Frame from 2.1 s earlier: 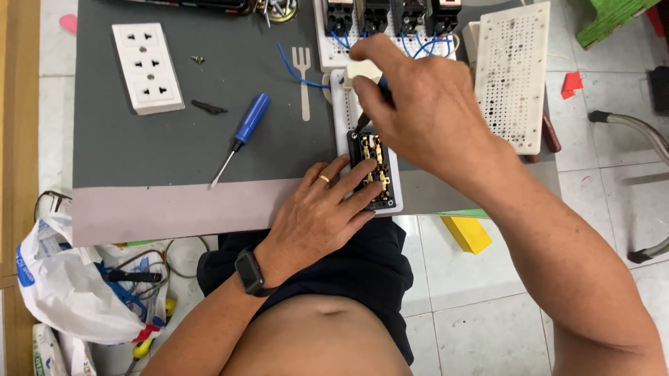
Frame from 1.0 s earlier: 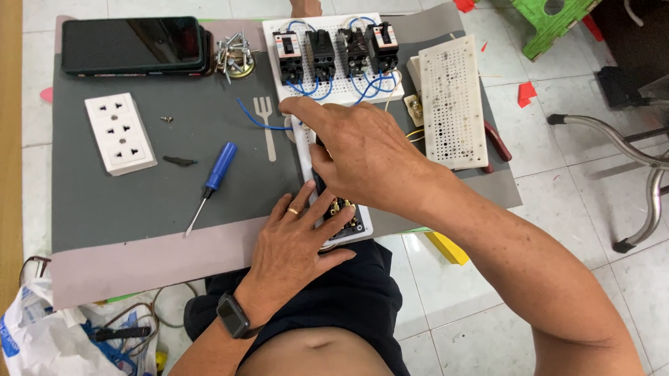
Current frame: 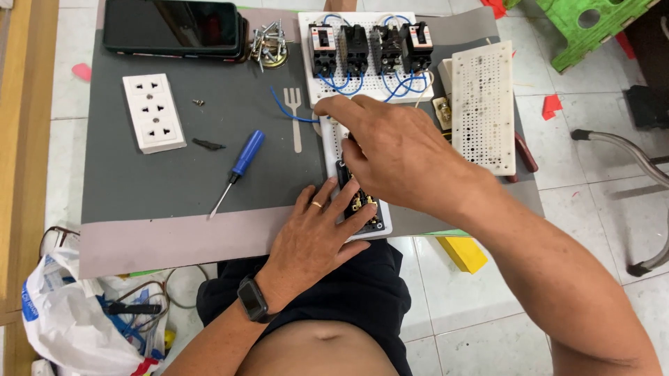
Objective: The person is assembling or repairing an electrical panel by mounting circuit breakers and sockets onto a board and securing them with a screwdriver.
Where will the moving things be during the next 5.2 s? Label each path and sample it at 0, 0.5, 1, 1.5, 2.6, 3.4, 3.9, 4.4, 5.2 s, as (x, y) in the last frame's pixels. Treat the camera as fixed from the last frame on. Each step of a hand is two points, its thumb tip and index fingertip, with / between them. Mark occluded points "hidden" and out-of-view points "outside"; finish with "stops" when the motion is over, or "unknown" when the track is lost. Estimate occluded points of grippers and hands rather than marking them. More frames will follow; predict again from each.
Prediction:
right hand: (358, 138)/(327, 109) (349, 134)/(331, 118) (360, 144)/(326, 99) (348, 129)/(335, 106) (354, 132)/(333, 98) (347, 139)/(331, 99) (349, 134)/(326, 100) (340, 132)/(332, 107) (351, 139)/(313, 100)

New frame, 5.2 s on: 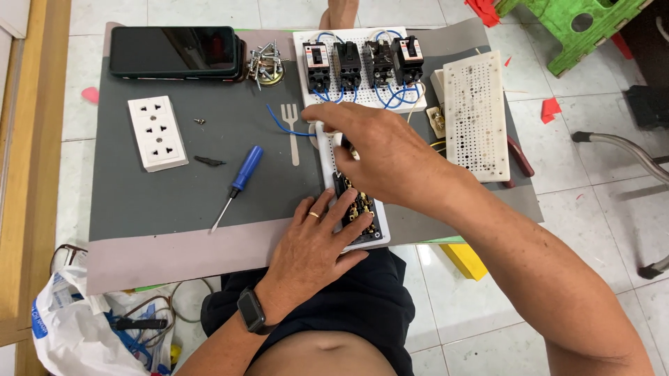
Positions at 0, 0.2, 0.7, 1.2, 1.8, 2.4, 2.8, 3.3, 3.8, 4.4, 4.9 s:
black precision screwdriver with blue cap: (348, 146) (345, 146) hidden hidden hidden hidden hidden (357, 144) (416, 166) (389, 194) (387, 200)
left hand: (361, 252)/(366, 214) (361, 252)/(366, 214) (362, 253)/(366, 213) (325, 187)/(326, 170) (330, 194)/(338, 173) (328, 183)/(332, 177) (327, 183)/(328, 180) (328, 179)/(325, 174) (202, 136)/(189, 141) (337, 249)/(326, 180) (338, 241)/(325, 176)
right hand: (346, 149)/(308, 114) (331, 149)/(317, 118) (335, 135)/(335, 120) (343, 156)/(311, 123) (347, 152)/(319, 118) (340, 146)/(327, 120) (346, 152)/(322, 123) (356, 134)/(344, 109) (416, 154)/(415, 136) (389, 181)/(381, 164) (384, 190)/(377, 172)

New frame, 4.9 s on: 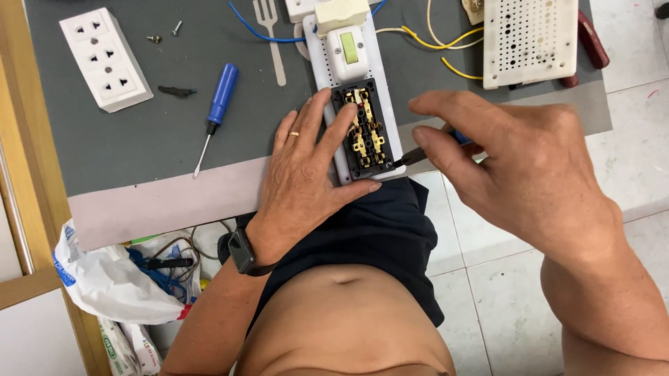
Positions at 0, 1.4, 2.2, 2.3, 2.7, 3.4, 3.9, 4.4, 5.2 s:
left hand: (371, 186)/(352, 106) (376, 179)/(340, 95) (363, 231)/(366, 208) (354, 228)/(361, 217) (406, 190)/(396, 112) (412, 184)/(393, 101) (415, 184)/(379, 92) (411, 184)/(379, 91) (411, 184)/(384, 95)
right hand: (433, 130)/(424, 103) (412, 131)/(383, 103) (515, 111)/(456, 109) (498, 139)/(445, 155) (421, 167)/(404, 190) (437, 124)/(466, 95) (427, 161)/(426, 154) (433, 165)/(441, 165) (435, 182)/(388, 157)

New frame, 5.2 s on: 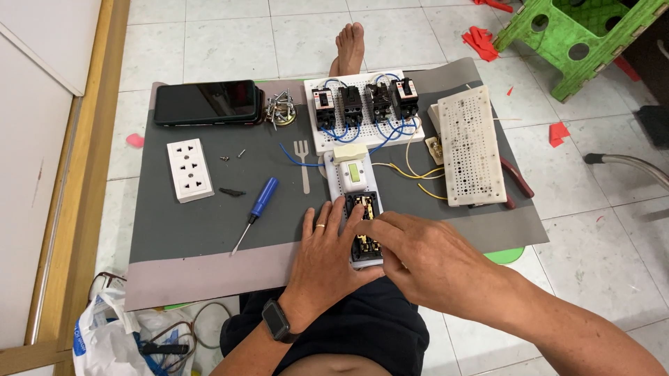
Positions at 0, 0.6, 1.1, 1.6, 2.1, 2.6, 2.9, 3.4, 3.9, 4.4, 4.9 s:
left hand: (383, 271)/(359, 206) (381, 272)/(356, 206) (379, 277)/(355, 206) (379, 272)/(354, 204) (378, 274)/(354, 206) (376, 266)/(350, 206) (377, 267)/(350, 206) (371, 264)/(351, 207) (365, 263)/(348, 207) (364, 263)/(346, 207) (358, 260)/(347, 206)
right hand: (392, 252)/(361, 236) (387, 251)/(356, 237) (386, 250)/(367, 234) (383, 242)/(365, 229) (384, 242)/(363, 228) (379, 242)/(367, 223) (384, 238)/(373, 222) (382, 246)/(365, 228) (371, 246)/(358, 226) (377, 254)/(364, 238) (374, 240)/(361, 220)

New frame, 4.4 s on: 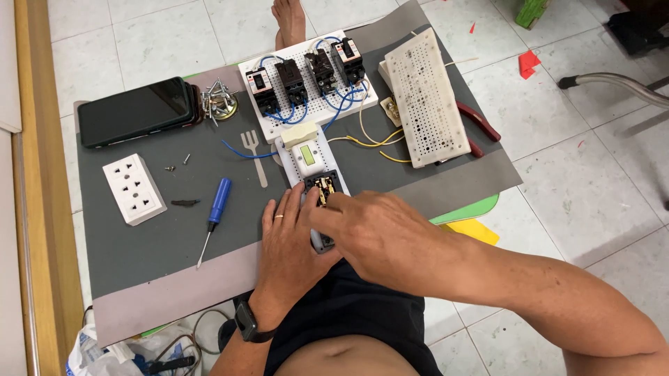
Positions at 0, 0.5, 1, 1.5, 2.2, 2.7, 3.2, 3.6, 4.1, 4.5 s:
black precision screwdriver with blue cap: hidden hidden hidden hidden (350, 221) (368, 227) (414, 193) (392, 188) (389, 190) (382, 192)
left hand: (345, 244)/(314, 191) (338, 241)/(314, 189) (342, 244)/(310, 193) (343, 246)/(306, 191) (342, 241)/(335, 212) (352, 243)/(350, 236) (348, 237)/(338, 241) (176, 165)/(169, 164) (330, 257)/(306, 178) (333, 253)/(311, 180)
right hand: (343, 240)/(324, 228) (336, 227)/(316, 209) (344, 228)/(329, 214) (350, 222)/(312, 201) (359, 224)/(318, 205) (371, 237)/(344, 208) (430, 179)/(433, 153) (406, 169)/(408, 151) (404, 172)/(407, 155) (393, 176)/(393, 162)

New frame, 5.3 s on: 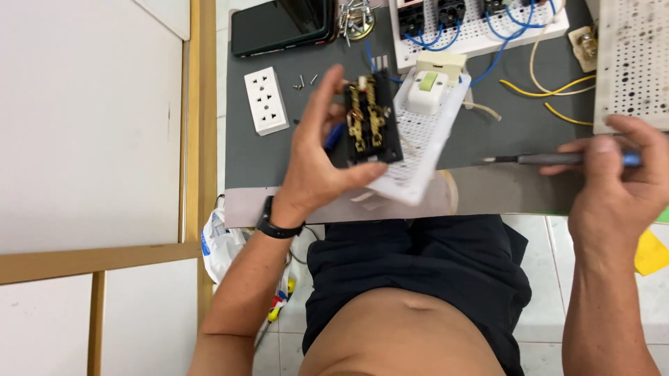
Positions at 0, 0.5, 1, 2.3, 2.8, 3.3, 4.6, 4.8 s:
black precision screwdriver with blue cap: (561, 159) (493, 163) (504, 161) (501, 165) (490, 160) (503, 160) (546, 97) (528, 86)
black socket base with brass contacts: (371, 118) (398, 144) (254, 169) (274, 148) stops
white perforated board with green switch: (418, 131) (423, 143) stops
short white wire: (450, 188) (450, 188) (450, 188) (450, 188) (367, 156) (452, 187) (314, 113) (314, 113)
left hand: (386, 170)/(342, 72) (398, 191)/(365, 104) (276, 202)/(231, 139) (309, 146)/(300, 118) (332, 123)/(349, 112) (436, 170)/(443, 164) (463, 152)/(439, 114) (461, 152)/(437, 113)
right hand: (603, 141)/(616, 118) (518, 155)/(524, 139) (533, 151)/(540, 130) (528, 155)/(542, 122) (509, 154)/(508, 137) (512, 156)/(514, 133) (642, 17)/(601, 29) (600, 19)/(553, 12)

